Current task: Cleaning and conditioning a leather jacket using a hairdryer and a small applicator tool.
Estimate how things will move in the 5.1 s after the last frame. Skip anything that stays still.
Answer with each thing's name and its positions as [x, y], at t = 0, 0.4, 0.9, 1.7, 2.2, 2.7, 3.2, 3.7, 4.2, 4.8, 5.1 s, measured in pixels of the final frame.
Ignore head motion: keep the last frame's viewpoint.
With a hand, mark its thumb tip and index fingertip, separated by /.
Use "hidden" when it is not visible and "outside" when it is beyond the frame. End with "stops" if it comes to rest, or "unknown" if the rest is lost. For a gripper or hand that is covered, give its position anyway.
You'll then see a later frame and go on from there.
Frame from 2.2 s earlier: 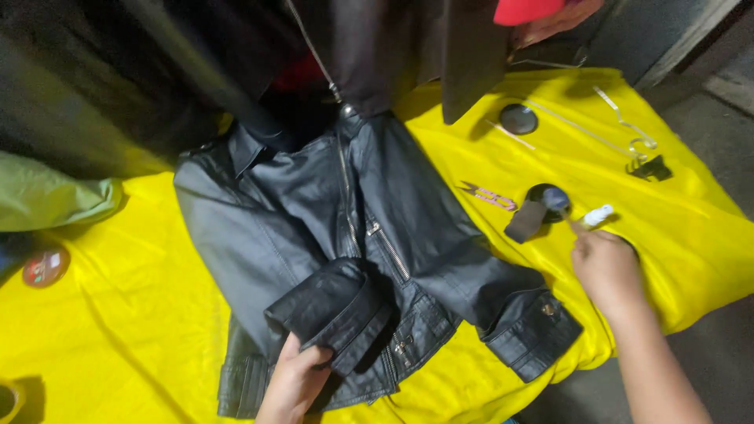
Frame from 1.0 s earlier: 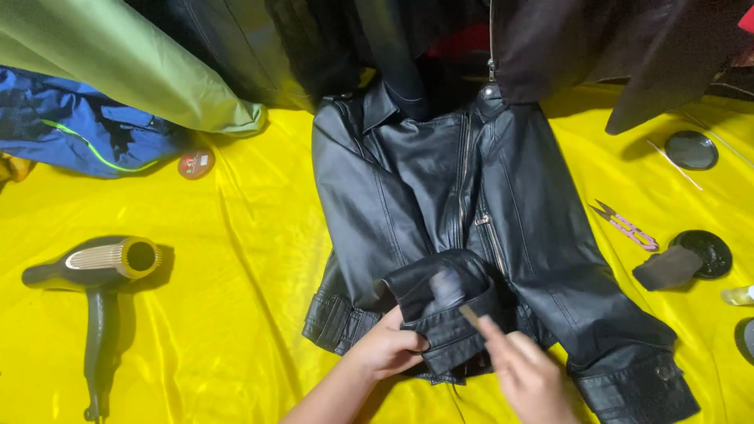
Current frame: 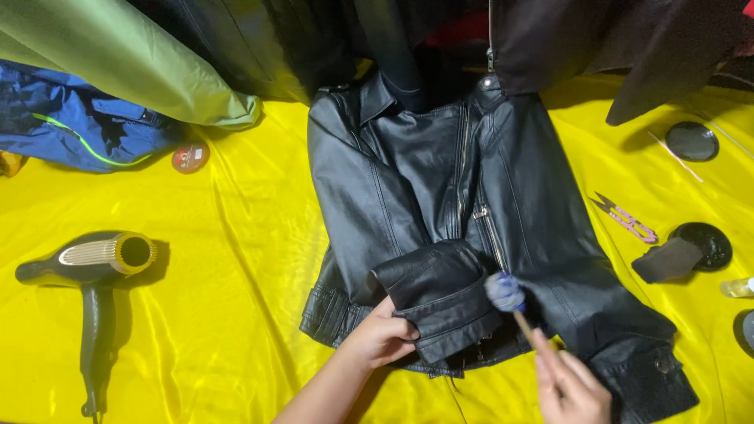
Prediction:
dauber applicator with wooden handle: [525, 327] [503, 329] [453, 367] [527, 318] [702, 328] stops
dark sponge pad: [667, 261] [667, 261] [667, 261] [667, 261] [667, 261] [667, 261] [745, 244] [707, 239] [733, 234] [420, 325] [502, 267]
left hand: [416, 335]/[434, 288] [406, 333]/[427, 280] [405, 328]/[421, 283] [400, 330]/[419, 283] [404, 329]/[421, 291] [411, 329]/[427, 297] [430, 316]/[433, 284] [435, 310]/[435, 278] [434, 311]/[437, 278] [439, 339]/[447, 301] [436, 346]/[449, 308]
right hand: [537, 357]/[532, 335] [520, 360]/[515, 334] [479, 389]/[464, 368] [544, 360]/[540, 338] [707, 371]/[713, 347] [721, 281]/outside [739, 235]/outside [717, 230]/[734, 225] [742, 225]/outside [422, 331]/[419, 302] [501, 267]/[501, 253]

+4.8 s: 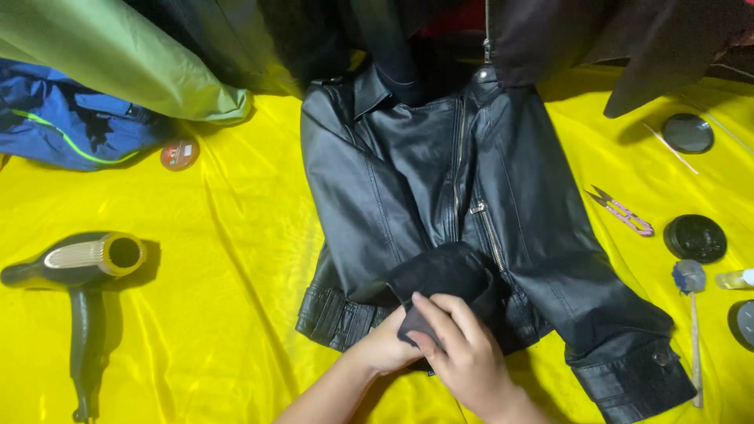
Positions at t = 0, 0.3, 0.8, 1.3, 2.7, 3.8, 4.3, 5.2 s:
dark sponge pad: [419, 326] [501, 265] [480, 259] [510, 253] [477, 303] [506, 252] [497, 260] [709, 274]
left hand: [438, 339]/[446, 300] [436, 346]/[447, 307] [433, 338]/[445, 295] [423, 348]/[444, 307] [425, 326]/[436, 279] [424, 333]/[442, 286] [422, 334]/[440, 293] [416, 325]/[426, 281]
right hand: [422, 332]/[418, 302] [499, 265]/[500, 252] [479, 254]/[484, 251] [505, 245]/[507, 231] [475, 297]/[481, 289] [495, 249]/[502, 241] [491, 260]/[500, 249] [684, 274]/[753, 248]

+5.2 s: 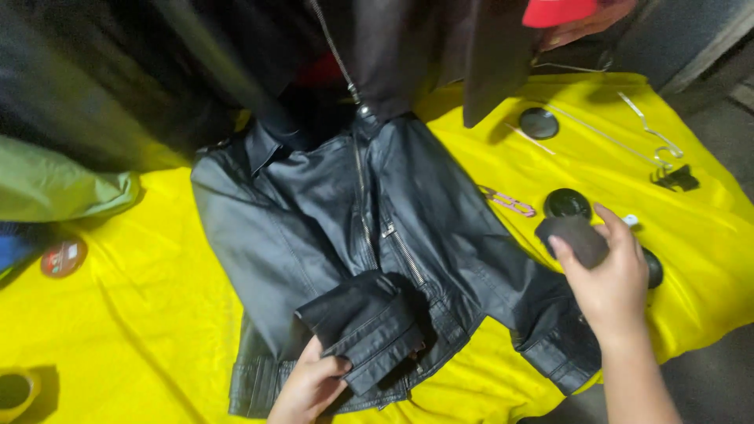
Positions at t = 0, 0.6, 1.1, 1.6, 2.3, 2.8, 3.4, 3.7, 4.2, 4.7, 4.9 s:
dark sponge pad: [571, 240] [552, 225] [538, 231] stops
small clear spray bottle with white top: [628, 221] [628, 221] [628, 221] [628, 221] [532, 274] [375, 350] [384, 330] [406, 309] [426, 304] [377, 326] [352, 350]
left hand: [350, 364]/[354, 315] [360, 366]/[362, 318] [363, 366]/[363, 325] [363, 367]/[364, 325] [365, 368]/[375, 313] [371, 363]/[380, 320] [366, 372]/[376, 326] [360, 374]/[372, 322] outside/[373, 372] [339, 374]/[351, 325] [335, 376]/[341, 336]
right hand: [554, 245]/[592, 210] [543, 233]/[564, 213] [530, 238]/[552, 224] [648, 225]/[666, 222] [529, 277]/[508, 285] [352, 358]/[377, 349] [361, 333]/[385, 329] [383, 309]/[408, 311] [393, 306]/[418, 309] [347, 334]/[373, 330] [330, 356]/[351, 349]

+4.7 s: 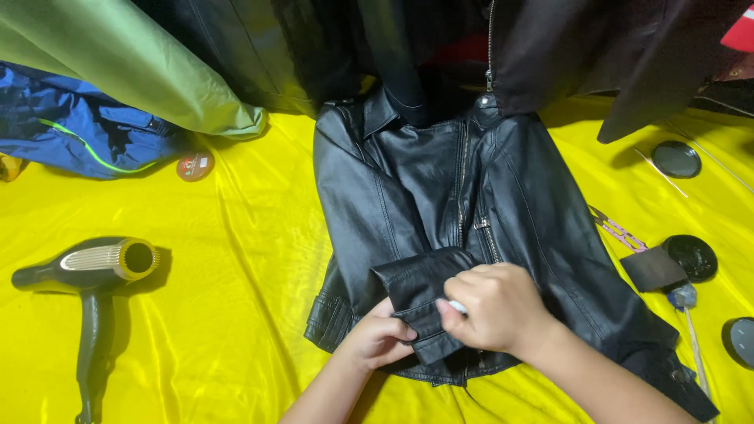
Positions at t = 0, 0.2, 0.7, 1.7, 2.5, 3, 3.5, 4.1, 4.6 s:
small clear spray bottle with white top: [458, 307] [427, 321] [437, 343] [479, 281] [462, 282] [488, 255] [444, 284] [464, 290] [485, 282]
left hand: [415, 337]/[433, 298] [409, 338]/[423, 305] [405, 329]/[415, 297] [407, 333]/[429, 286] [411, 335]/[432, 288] [410, 332]/[431, 285] [411, 335]/[431, 288] [412, 331]/[432, 285] [411, 332]/[434, 282]
right hand: [441, 302]/[465, 307] [416, 317]/[437, 317] [424, 340]/[446, 336] [460, 275]/[482, 285] [447, 273]/[466, 281] [470, 248]/[487, 262] [425, 279]/[449, 287] [446, 286]/[467, 292] [467, 275]/[490, 285]

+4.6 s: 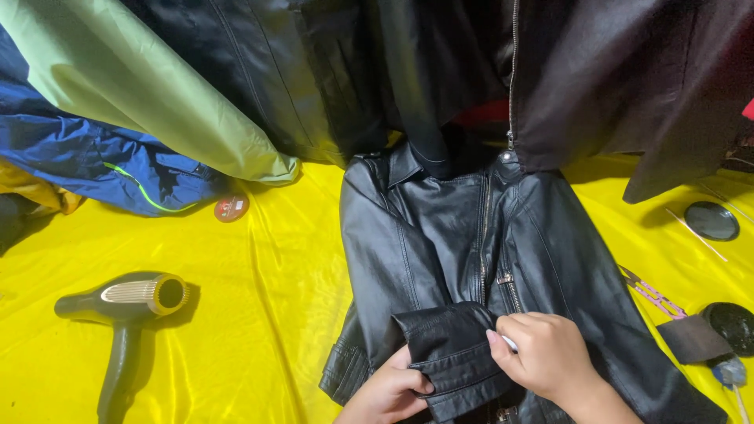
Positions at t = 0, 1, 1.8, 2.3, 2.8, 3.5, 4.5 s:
small clear spray bottle with white top: [510, 343] [488, 352] [465, 376] [503, 363] [521, 353] [462, 379] outside
left hand: [431, 392]/[456, 339] [436, 397]/[461, 343] [438, 402]/[457, 361] [441, 401]/[462, 355] [450, 402]/[464, 351] [447, 407]/[462, 358] [447, 400]/[466, 358]
right hand: [490, 333]/[515, 347] [467, 344]/[493, 353] [449, 368]/[472, 376] [487, 353]/[507, 364] [502, 345]/[520, 350] [447, 372]/[460, 368] outside

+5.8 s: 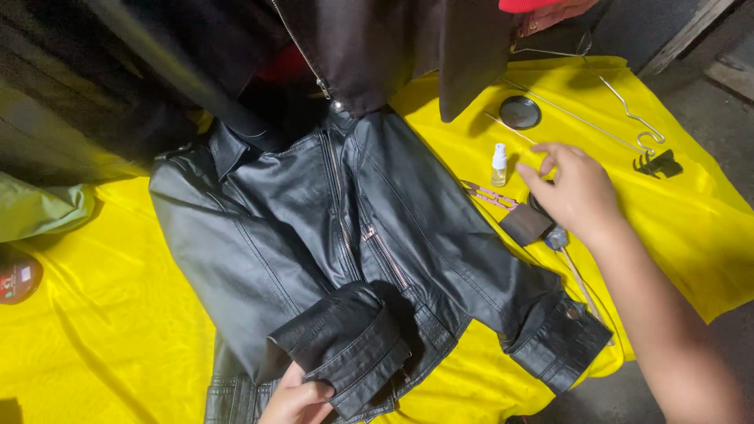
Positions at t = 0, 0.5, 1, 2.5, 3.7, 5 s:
dark sponge pad: [525, 224] [520, 224] [494, 238] [377, 296] [438, 299] [389, 353]
left hand: [334, 393]/[342, 340] [337, 387]/[346, 336] [339, 375]/[347, 335] [340, 389]/[351, 328] [334, 382]/[344, 326] [329, 411]/[348, 347]
right hand: [521, 170]/[532, 157] [515, 235]/[515, 204] [492, 242]/[491, 214] [377, 300]/[363, 282] [417, 313]/[427, 291] [399, 350]/[391, 327]

